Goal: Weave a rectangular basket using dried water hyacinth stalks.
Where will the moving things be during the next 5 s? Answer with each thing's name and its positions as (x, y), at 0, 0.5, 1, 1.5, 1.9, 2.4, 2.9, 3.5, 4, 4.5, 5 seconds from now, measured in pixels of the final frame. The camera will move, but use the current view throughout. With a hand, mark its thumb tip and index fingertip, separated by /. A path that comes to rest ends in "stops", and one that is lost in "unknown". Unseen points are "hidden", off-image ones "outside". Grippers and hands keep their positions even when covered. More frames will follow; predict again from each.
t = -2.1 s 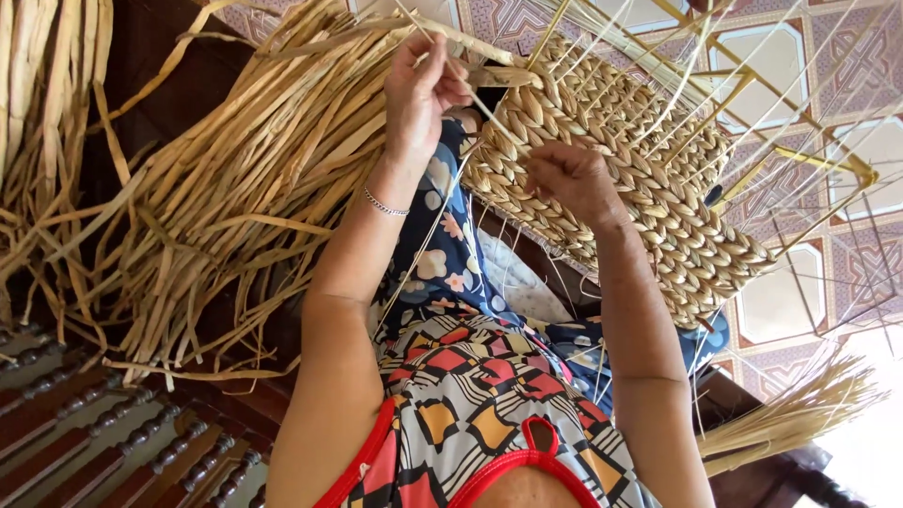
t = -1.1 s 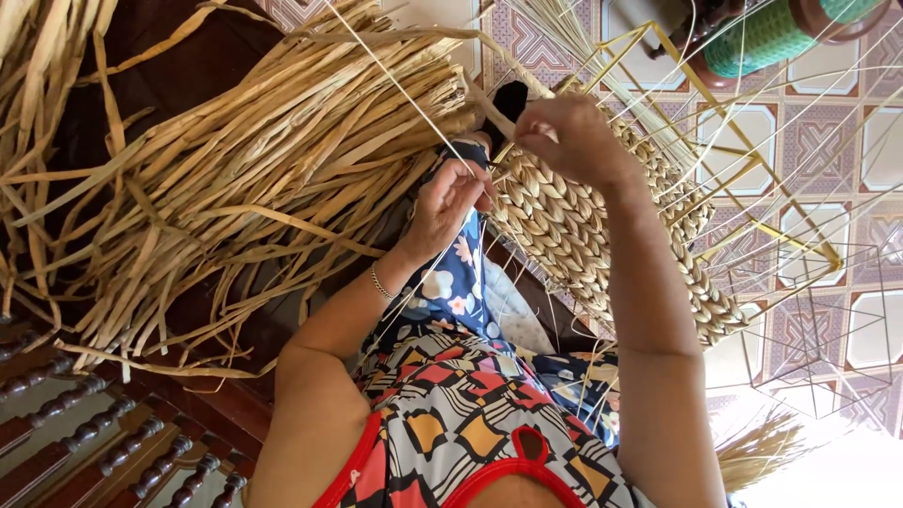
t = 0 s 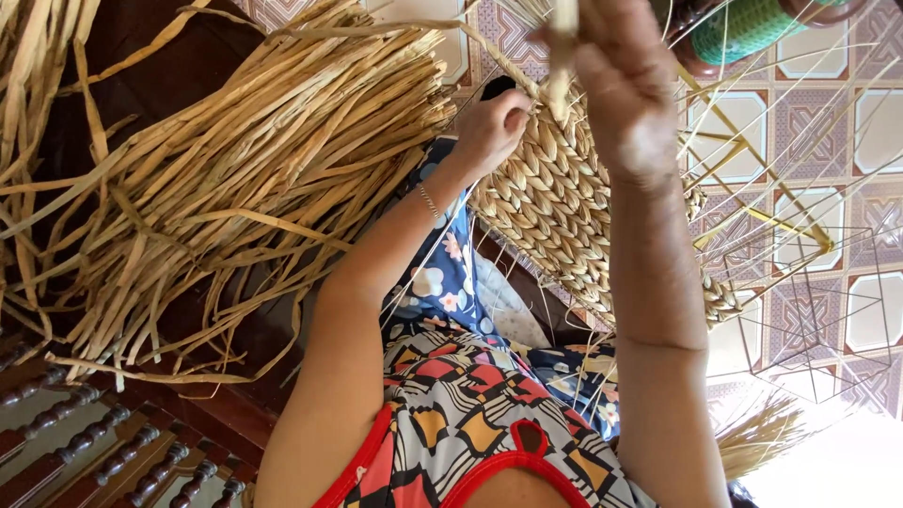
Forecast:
rectangular woven basket on wire frame: (593, 205) (594, 201) (604, 202) (610, 206) (612, 201) (607, 200) (603, 203) (625, 217) stops
thick dried hyacinth stalk: (562, 35) (410, 112) (422, 112) (502, 26) (587, 92) (586, 99) (693, 100) (556, 41) (608, 58) (735, 193) (669, 241)
long dried hyacinth stalk: (437, 25) (431, 16) (598, 21) (618, 33) (632, 46) (535, 33) (503, 13) (604, 204) (590, 145) (602, 204) (583, 224)
left hand: (527, 112)/(527, 112) (536, 113)/(537, 106) (549, 125)/(539, 95) (551, 93)/(552, 93) (556, 99)/(564, 103) (564, 85)/(575, 101) (558, 81)/(551, 101) (593, 102)/(586, 100) (587, 104)/(594, 79) (607, 123)/(604, 117) (589, 115)/(593, 104)
right hand: (591, 48)/outside (519, 49)/(517, 31) (561, 70)/(564, 75) (587, 70)/(579, 85) (625, 85)/(610, 88) (591, 118)/(575, 84) (590, 86)/(595, 97) (620, 276)/(620, 283) (611, 124)/(610, 111) (630, 120)/(632, 126) (604, 162)/(617, 177)

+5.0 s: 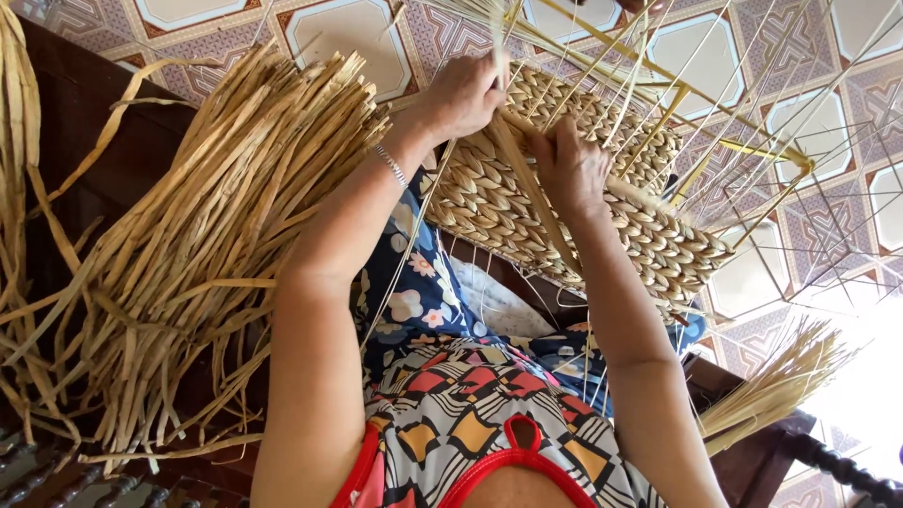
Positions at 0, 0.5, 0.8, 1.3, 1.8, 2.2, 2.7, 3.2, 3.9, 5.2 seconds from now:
thick dried hyacinth stalk: (621, 190) (662, 226) (553, 157) (598, 194) (560, 176) (568, 245) (572, 161) (585, 131) (666, 231) (582, 229)
long dried hyacinth stalk: (536, 198) (545, 149) (556, 108) (607, 116) (677, 179) (639, 219) (572, 146) (596, 229) (577, 211) (630, 162)
left hand: (506, 90)/(504, 79) (524, 99)/(521, 110) (510, 140)/(522, 127) (538, 116)/(540, 103) (507, 108)/(511, 123) (520, 88)/(527, 74) (538, 114)/(529, 124) (556, 146)/(532, 137) (543, 110)/(540, 100) (555, 120)/(559, 128)
right hand: (535, 131)/(552, 141) (557, 158)/(560, 158) (585, 89)/(592, 107) (638, 131)/(655, 150) (535, 118)/(566, 127) (544, 144)/(560, 155) (599, 150)/(603, 158) (608, 130)/(617, 141) (571, 158)/(583, 158) (694, 194)/(714, 215)

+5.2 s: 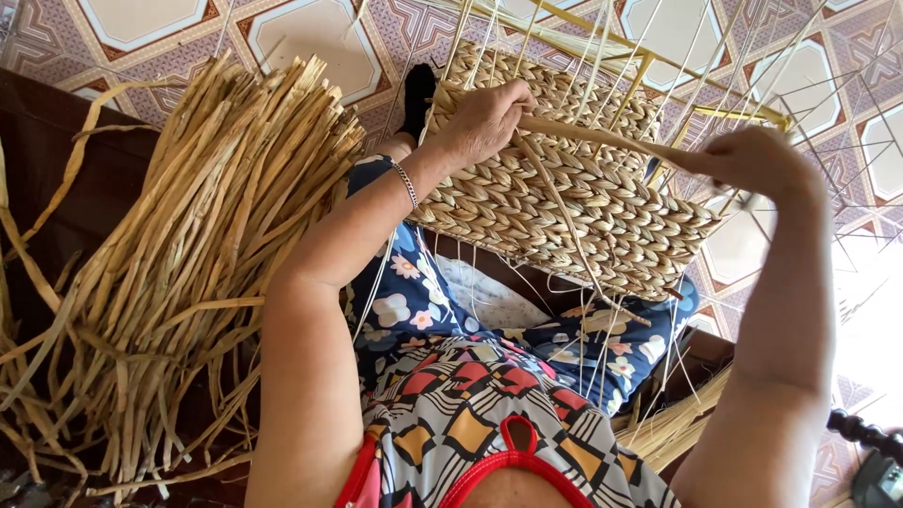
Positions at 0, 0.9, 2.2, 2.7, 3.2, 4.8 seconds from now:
rectangular woven basket on wire frame: (562, 162) (559, 159) (559, 159) (540, 160) (507, 162) (553, 160)
thick dried hyacinth stalk: (564, 212) (575, 232) (669, 167) (603, 153) (544, 141) (614, 176)
long dried hyacinth stalk: (607, 138) (660, 197) (577, 208) (567, 190) (562, 194) (566, 201)
left hand: (524, 103)/(530, 111) (524, 105)/(528, 90) (536, 129)/(528, 131) (535, 83)/(531, 70) (370, 58)/(371, 65) (530, 108)/(524, 103)
right hand: (676, 164)/(699, 183) (541, 138)/(566, 144) (554, 128)/(583, 136) (574, 148)/(585, 156) (568, 158)/(579, 168) (889, 108)/(869, 102)

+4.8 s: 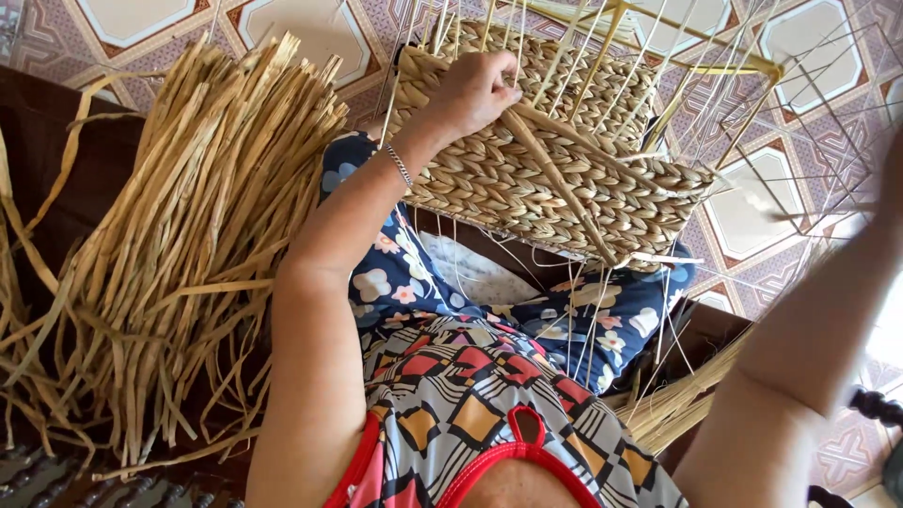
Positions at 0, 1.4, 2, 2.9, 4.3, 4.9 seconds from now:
thick dried hyacinth stalk: (607, 155) (557, 127) (554, 98) (606, 230) (538, 196) (555, 248)
long dried hyacinth stalk: (557, 183) (564, 135) (539, 195) (539, 186) (516, 187) (524, 175)
slender dried hyacinth stalk: hidden (718, 148) (713, 82) (667, 81) (667, 164) (682, 162)
left hand: (519, 87)/(511, 82) (533, 90)/(524, 104) (534, 130)/(523, 124) (517, 96)/(511, 84) (511, 104)/(529, 81) (521, 76)/(525, 90)
right hand: (899, 74)/(878, 68) (592, 143)/(597, 151) (565, 80)/(596, 88) (772, 107)/(772, 106) (542, 120)/(571, 117) (519, 188)/(541, 147)

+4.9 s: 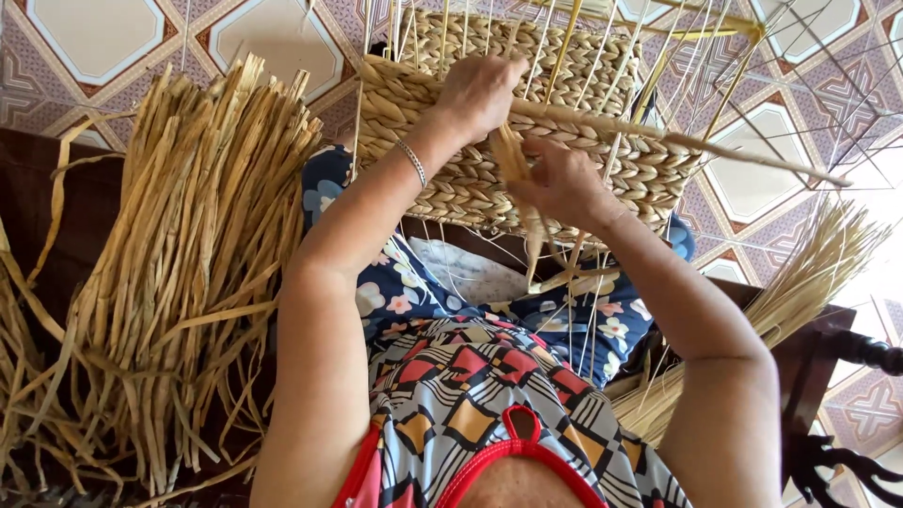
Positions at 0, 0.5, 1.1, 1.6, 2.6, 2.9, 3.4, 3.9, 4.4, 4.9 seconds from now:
thick dried hyacinth stalk: (553, 240) (683, 93) (580, 125) (629, 237) (598, 140) (601, 132) (573, 129) (581, 140) (569, 152) (578, 195)
long dried hyacinth stalk: (515, 169) (538, 97) (559, 111) (550, 139) (583, 145) (583, 136) (562, 133) (570, 141) (557, 151) (559, 169)
slender dried hyacinth stalk: (677, 138) (582, 138) (572, 146) (562, 131) (699, 198) (591, 81) (556, 36) (585, 46) (582, 71) (584, 84)
left hand: (502, 68)/(508, 81) (514, 136)/(533, 113) (538, 108)/(525, 102) (524, 87)/(525, 66) (535, 92)/(540, 97) (552, 109)/(549, 108) (524, 105)/(543, 97) (550, 93)/(536, 101) (543, 86)/(532, 87) (546, 83)/(546, 56)
right hand: (509, 183)/(528, 140) (579, 68)/(593, 76) (566, 109)/(585, 94) (556, 130)/(578, 138) (634, 184)/(644, 172) (663, 40)/(668, 37) (561, 60)/(545, 58) (608, 76)/(600, 69) (605, 110)/(590, 129) (607, 140)/(587, 138)

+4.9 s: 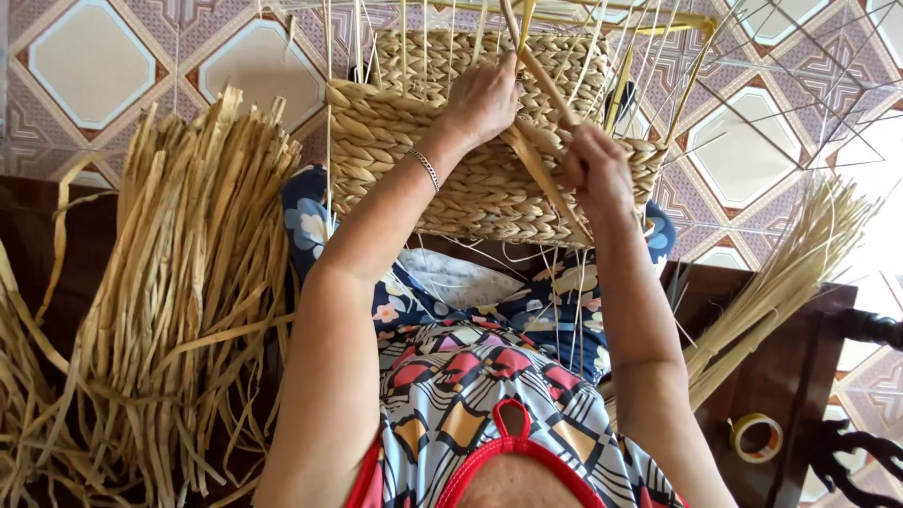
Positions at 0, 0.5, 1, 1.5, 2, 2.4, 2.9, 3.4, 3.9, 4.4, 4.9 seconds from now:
thick dried hyacinth stalk: (557, 190) (558, 187) (571, 201) (555, 168) (556, 99) (600, 121) (617, 157) (650, 145) (580, 139) (604, 172) (636, 200)
long dried hyacinth stalk: (536, 167) (535, 163) (541, 165) (536, 157) (536, 110) (563, 114) (558, 139) (580, 137) (569, 138) (574, 160) (573, 150)
slender dried hyacinth stalk: (545, 82) (534, 91) (658, 159) (656, 183) (589, 174) (599, 186) (594, 209) (625, 208) (598, 134) (678, 130) (688, 146)
left hand: (513, 83)/(510, 57) (508, 91)/(505, 51) (518, 87)/(508, 49) (527, 106)/(525, 113) (522, 153)/(513, 138) (523, 105)/(516, 107) (530, 101)/(520, 93) (523, 89)/(536, 51) (533, 114)/(545, 118) (556, 125)/(542, 133) (539, 124)/(528, 130)
right hand: (574, 133)/(555, 133) (569, 139)/(559, 141) (676, 165)/(663, 155) (557, 176)/(561, 171) (568, 66)/(594, 65) (585, 119)/(588, 112) (573, 138)/(601, 148) (745, 171)/(779, 187) (609, 138)/(608, 147) (606, 117)/(613, 126) (559, 116)/(591, 130)

